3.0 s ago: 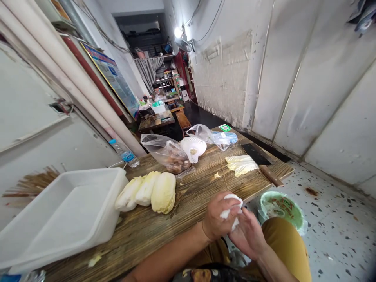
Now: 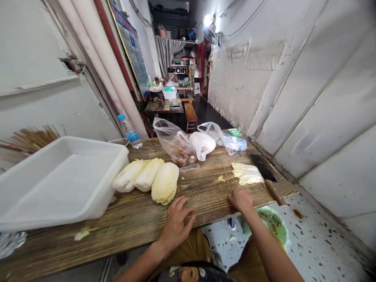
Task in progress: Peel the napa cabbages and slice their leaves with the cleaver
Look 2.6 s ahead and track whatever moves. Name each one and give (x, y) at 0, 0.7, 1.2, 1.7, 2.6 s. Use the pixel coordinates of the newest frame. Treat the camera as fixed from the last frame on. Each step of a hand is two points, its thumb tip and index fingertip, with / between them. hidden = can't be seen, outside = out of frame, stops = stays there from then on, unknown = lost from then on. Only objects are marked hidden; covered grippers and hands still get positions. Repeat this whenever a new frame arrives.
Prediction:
cleaver: (266, 172) (266, 172) (266, 172) (265, 170) (240, 175)
plump napa cabbage: (165, 183) (165, 183) (165, 183) (164, 186) (198, 190)
bamboo skewer: (226, 175) (221, 187) (220, 161) (223, 161) hidden
left hand: (190, 216)/(193, 212) (227, 201)/(226, 208) (226, 170)/(227, 180) (186, 171)/(172, 156) (205, 201)/(209, 169)
right hand: (232, 195)/(234, 196) (229, 209)/(228, 215) unknown

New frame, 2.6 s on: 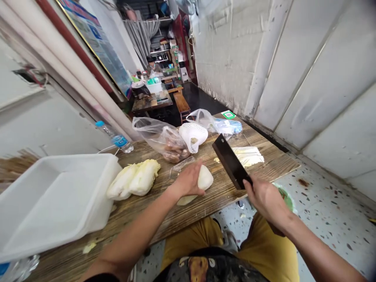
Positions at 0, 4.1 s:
cleaver: (233, 163) (218, 175)
left hand: (203, 194)/(203, 160) (209, 193)/(203, 174)
right hand: (245, 181)/(247, 186) (235, 212)/(225, 199)

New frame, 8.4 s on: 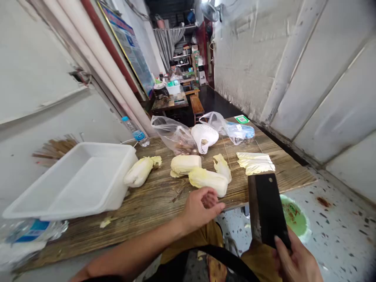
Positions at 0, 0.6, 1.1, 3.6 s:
cleaver: (268, 211) (239, 196) (239, 195) hidden
slim napa cabbage: (209, 181) (208, 185) (207, 184) (236, 193)
left hand: (220, 199)/(219, 192) (214, 199)/(211, 180) (213, 198)/(210, 180) outside/(374, 250)
right hand: (272, 233)/(271, 232) (254, 224)/(252, 230) (253, 219)/(252, 218) unknown

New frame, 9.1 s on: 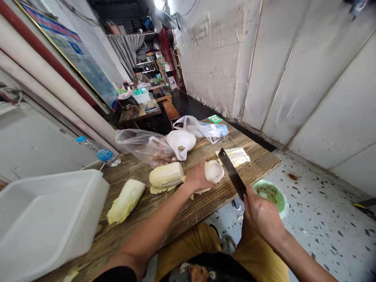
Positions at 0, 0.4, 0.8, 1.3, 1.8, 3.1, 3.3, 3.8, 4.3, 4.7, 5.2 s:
cleaver: (233, 174) (232, 176) (223, 175) (220, 178) (217, 176) (209, 177) (207, 177) (226, 174) (248, 169) (233, 147) (219, 145)
pale napa cabbage: (207, 175) (204, 181) (201, 185) (201, 184) (202, 184) (192, 187) (190, 188) (183, 189) stops
cabbage stem end: hidden hidden hidden hidden hidden (221, 177) (221, 177) (224, 177) (226, 180) (215, 200) (205, 207)
left hand: (216, 187)/(204, 159) (212, 193)/(205, 167) (208, 198)/(201, 175) (208, 198)/(201, 176) (207, 198)/(202, 175) (199, 202)/(195, 179) (196, 202)/(191, 174) (233, 192)/(222, 172) (231, 189)/(222, 170) (219, 221)/(216, 184) (212, 228)/(211, 194)
right hand: (249, 198)/(247, 194) (247, 194)/(247, 196) (241, 194)/(241, 195) (240, 195)/(239, 196) (237, 189)/(236, 190) unknown

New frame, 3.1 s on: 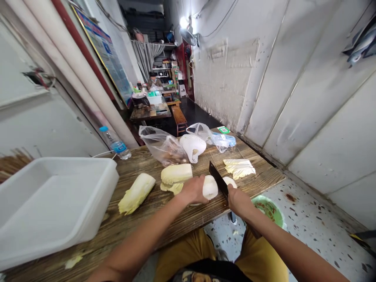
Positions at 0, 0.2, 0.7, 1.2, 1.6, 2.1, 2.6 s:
cleaver: (219, 181) (218, 181) (237, 180) (258, 179) (242, 158) (228, 155) (228, 152)
pale napa cabbage: (203, 189) (201, 190) (194, 190) stops
cabbage stem end: (230, 183) (230, 183) (231, 184) (233, 187) (226, 203) (217, 208) (217, 204)
left hand: (207, 204)/(204, 182) (204, 204)/(201, 177) (239, 200)/(229, 179) (237, 196)/(230, 178) (228, 223)/(227, 188) (222, 228)/(220, 197) (222, 221)/(217, 193)

